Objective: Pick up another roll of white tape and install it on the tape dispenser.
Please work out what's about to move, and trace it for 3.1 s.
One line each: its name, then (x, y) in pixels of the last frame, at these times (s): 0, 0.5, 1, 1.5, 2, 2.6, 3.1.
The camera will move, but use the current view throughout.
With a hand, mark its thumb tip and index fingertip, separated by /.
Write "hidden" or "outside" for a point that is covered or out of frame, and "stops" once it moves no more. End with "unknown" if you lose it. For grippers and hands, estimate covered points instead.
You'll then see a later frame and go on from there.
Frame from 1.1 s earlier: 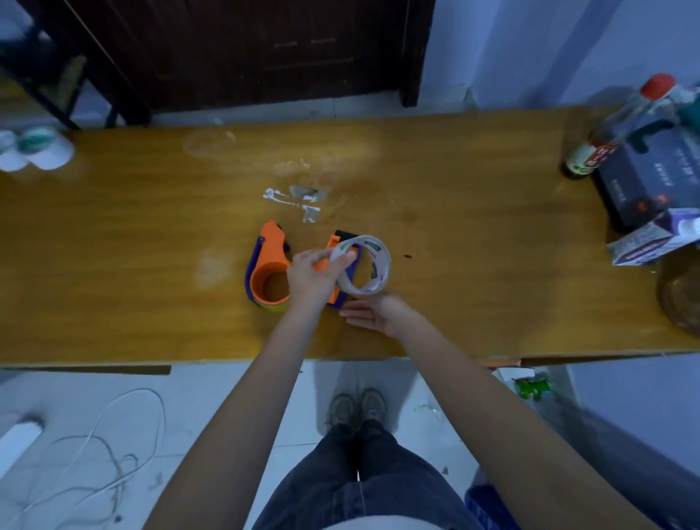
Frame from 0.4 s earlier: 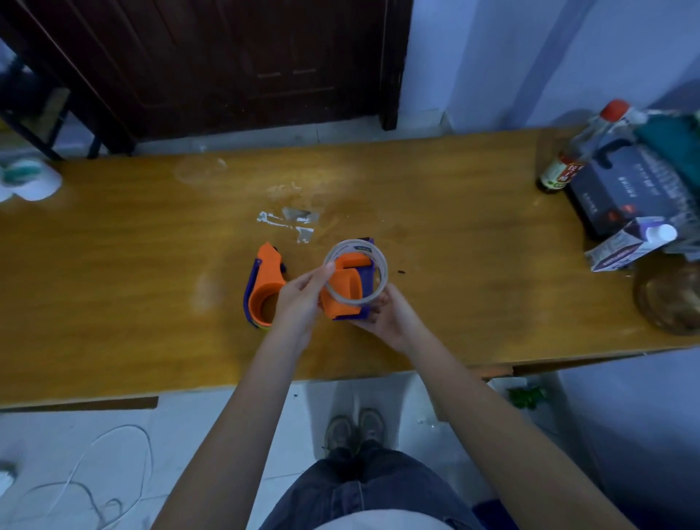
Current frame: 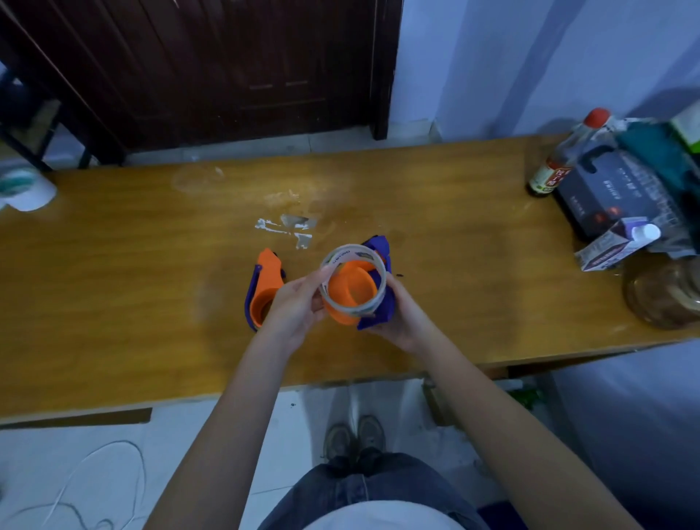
white tape roll: (353, 280) (355, 290) (370, 304) (372, 292) (378, 307) (373, 342) (360, 353)
orange and blue tape dispenser: (361, 284) (370, 280) (378, 283) (376, 286) (375, 299) (364, 324) (350, 330)
left hand: (333, 267)/(341, 273) (341, 270)/(345, 282) (366, 271)/(364, 271) (385, 319)/(374, 263) (378, 298)/(376, 299) (322, 228)/(320, 243) (332, 227)/(332, 236)
right hand: (380, 274)/(358, 278) (386, 266)/(378, 266) (385, 273)/(379, 268) (370, 298)/(361, 288) (369, 312)/(369, 302) (356, 343)/(353, 318) (351, 349)/(342, 321)

